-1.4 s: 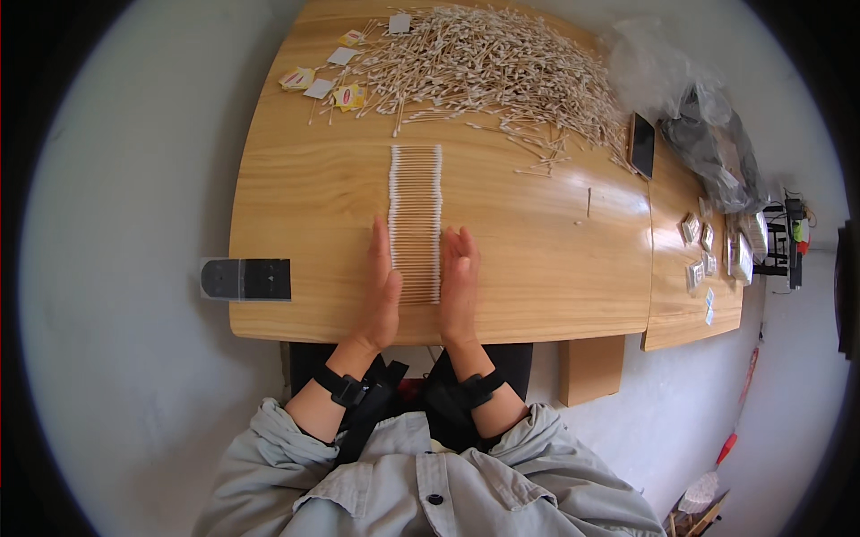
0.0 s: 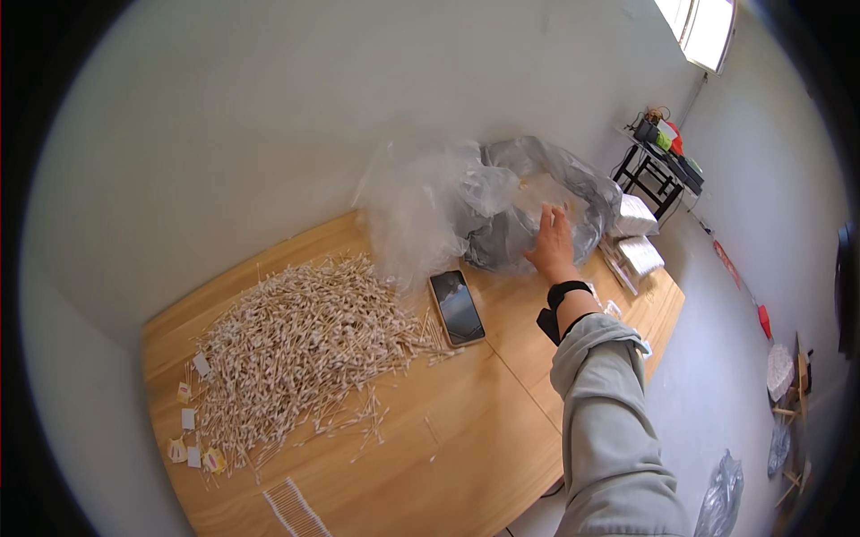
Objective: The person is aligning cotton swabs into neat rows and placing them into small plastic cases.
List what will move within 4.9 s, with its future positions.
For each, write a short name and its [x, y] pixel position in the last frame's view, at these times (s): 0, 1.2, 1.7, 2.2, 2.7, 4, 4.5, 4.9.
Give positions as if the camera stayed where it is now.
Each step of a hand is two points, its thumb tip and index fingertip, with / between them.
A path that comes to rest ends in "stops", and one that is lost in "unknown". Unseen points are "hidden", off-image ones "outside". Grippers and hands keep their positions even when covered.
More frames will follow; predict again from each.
large grey plastic bag: [540, 204] [529, 261] [528, 258] [534, 252] [528, 250] [532, 254] [525, 268] [525, 268]
bunch of small clear plastic bags: hidden hidden hidden hidden hidden [548, 225] [555, 234] [327, 310]
right hand: [530, 249]/[547, 204] [533, 258]/[562, 230] [548, 245]/[544, 242] [562, 235]/[552, 225] [523, 241]/[515, 224] [549, 223]/[550, 216] [561, 242]/[550, 237] [331, 306]/[323, 302]

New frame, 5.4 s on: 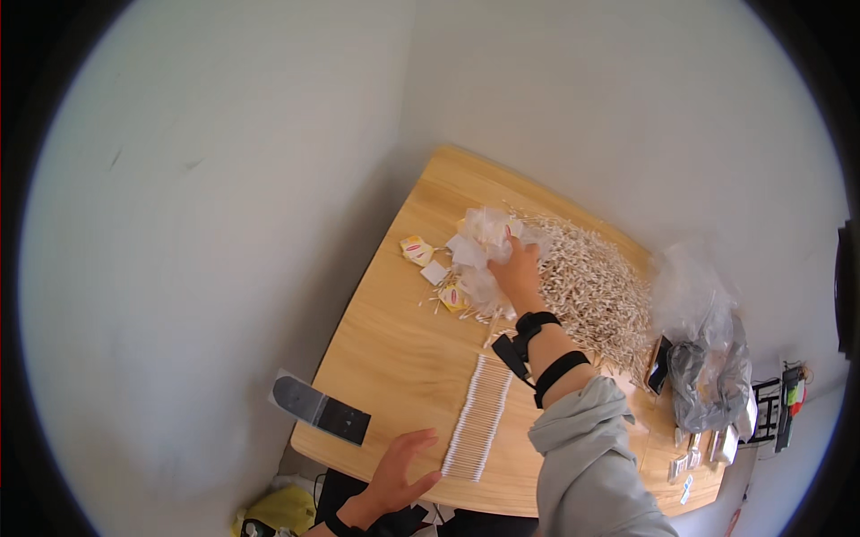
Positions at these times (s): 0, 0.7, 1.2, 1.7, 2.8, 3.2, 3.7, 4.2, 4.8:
bunch of small clear plastic bags: [490, 252] [483, 271] stops
left hand: [440, 475]/[433, 438] [386, 495]/[381, 472] [322, 492]/[317, 484] [325, 528]/[320, 529] [331, 523]/[326, 522] [331, 526]/[326, 524] [329, 526]/[327, 524] [322, 521]/[321, 518] [350, 514]/[346, 509]
right hand: [490, 263]/[513, 237] [552, 325]/[562, 309] [546, 436]/[542, 428] [543, 446]/[538, 438] [542, 452]/[537, 445] [543, 452]/[538, 445] [543, 454]/[538, 448] [536, 464]/[531, 457] [506, 480]/[501, 476]

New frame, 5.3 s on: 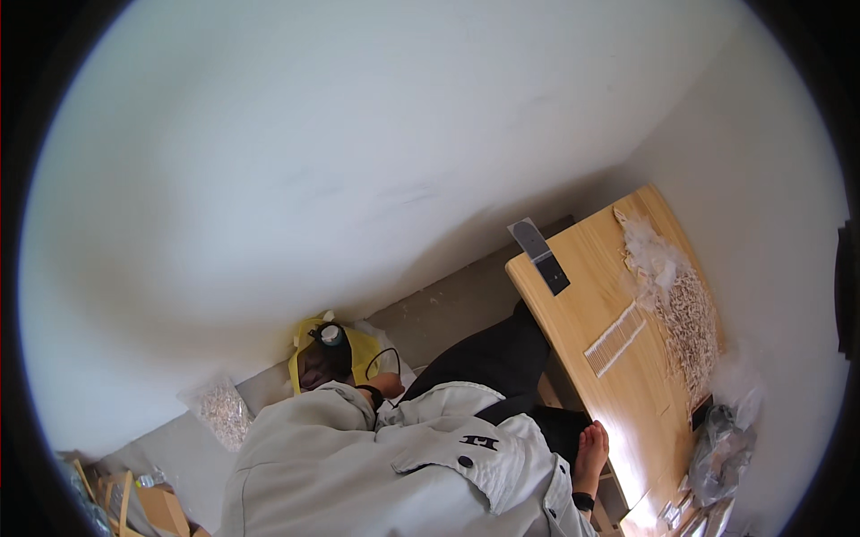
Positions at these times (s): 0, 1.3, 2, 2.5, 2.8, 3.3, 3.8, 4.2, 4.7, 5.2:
small clear zip bag: [628, 284] [628, 284] [628, 284] [628, 284] [628, 284] [618, 268] [610, 268] stops
left hand: [399, 388]/[394, 389] [396, 394]/[389, 392] [396, 352]/[390, 352] [518, 290]/[521, 283] [595, 310]/[607, 293] [596, 303]/[610, 276] [581, 311]/[599, 288] [579, 318]/[593, 294] [571, 330]/[585, 305] [550, 349]/[571, 314]
right hand: [597, 427]/[596, 420] [597, 428]/[595, 420] [600, 427]/[596, 420] [643, 348]/[641, 345] [636, 318]/[657, 314] [646, 296]/[648, 295] [637, 302]/[649, 294] [659, 287]/[659, 286] [646, 359]/[642, 355] [612, 387]/[611, 382]

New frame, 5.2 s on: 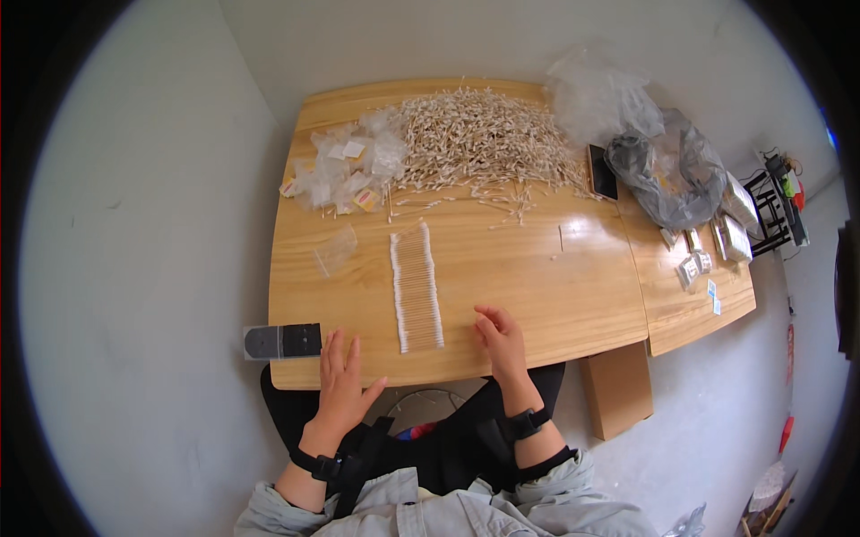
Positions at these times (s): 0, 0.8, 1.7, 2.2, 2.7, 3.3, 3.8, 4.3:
left hand: [382, 383]/[354, 339] [390, 347]/[364, 311] unknown
right hand: [477, 316]/[474, 308] [423, 241]/[416, 232] [424, 230]/[425, 228] [425, 227]/[426, 222] [454, 199]/[445, 197] [467, 206]/[454, 203] [442, 210]/[439, 203] [450, 243]/[440, 230]

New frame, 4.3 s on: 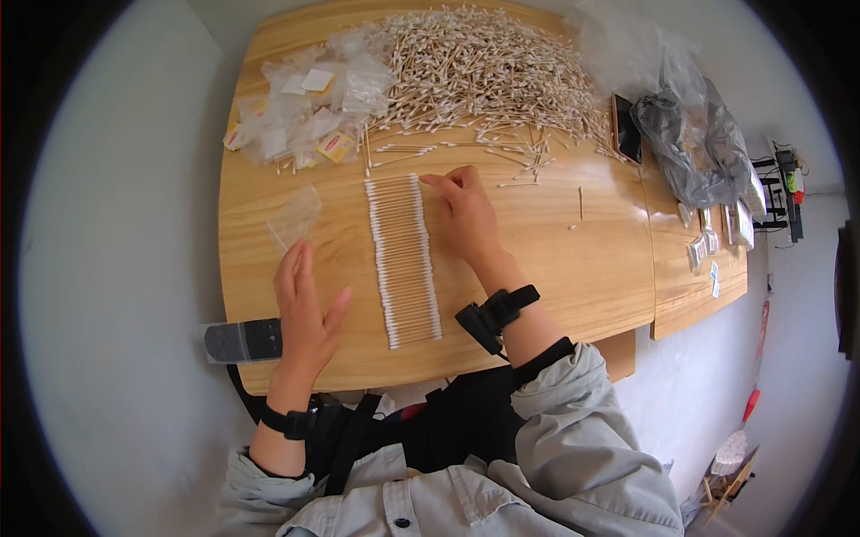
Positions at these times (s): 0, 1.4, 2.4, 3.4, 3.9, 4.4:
small batch of aligned cotton swabs: [414, 325] [414, 325] [420, 316] [330, 329] [304, 324] [305, 322]
left hand: [343, 291]/[310, 245] [407, 341]/[371, 288] [447, 363]/[404, 301] [355, 374]/[305, 318] [331, 369]/[285, 313] [326, 370]/[280, 314]
right hand: [445, 198]/[433, 181] [483, 335]/[474, 323] [445, 312]/[440, 298] [335, 329]/[336, 314] [304, 300]/[301, 274] [316, 294]/[312, 265]

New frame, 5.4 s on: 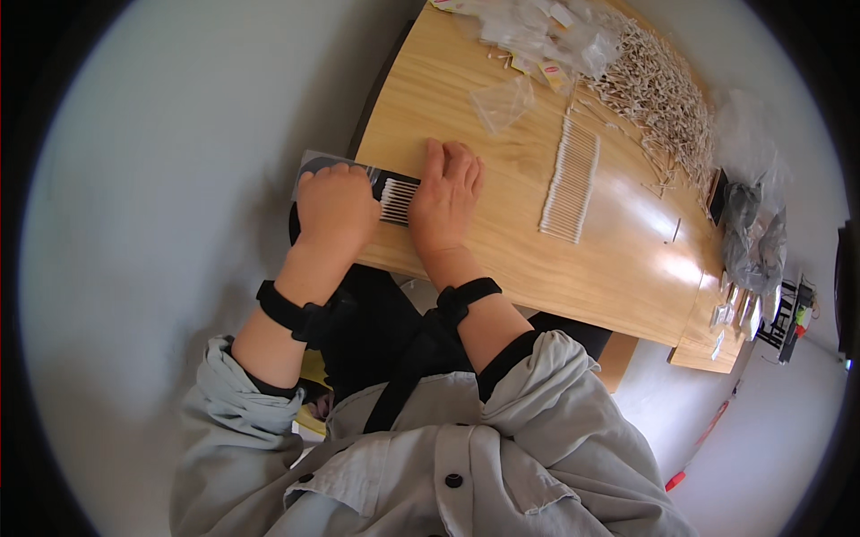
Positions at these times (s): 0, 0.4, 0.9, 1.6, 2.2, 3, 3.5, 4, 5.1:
small batch of aligned cotton swabs: [395, 200] [372, 188] [355, 192] [358, 193] stops
yellow and white label card: [560, 15] [560, 15] [560, 15] [560, 15] [560, 15] [560, 15] [576, 13] [402, 211] [400, 192]
left hand: [363, 195]/[351, 189] [356, 196]/[349, 197] [334, 158]/[337, 165] [330, 164]/[332, 167] [274, 207]/[277, 206] [279, 225]/[263, 218] [263, 221]/[240, 210] [401, 209]/[399, 210] [336, 159]/[337, 164]
right hand: [429, 171]/[436, 143] [400, 164]/[408, 134] [390, 161]/[395, 132] [399, 180]/[419, 155] [571, 230]/[571, 218] [562, 42]/[572, 25] [587, 28]/[586, 28] [425, 203]/[423, 200] [419, 191]/[421, 185]

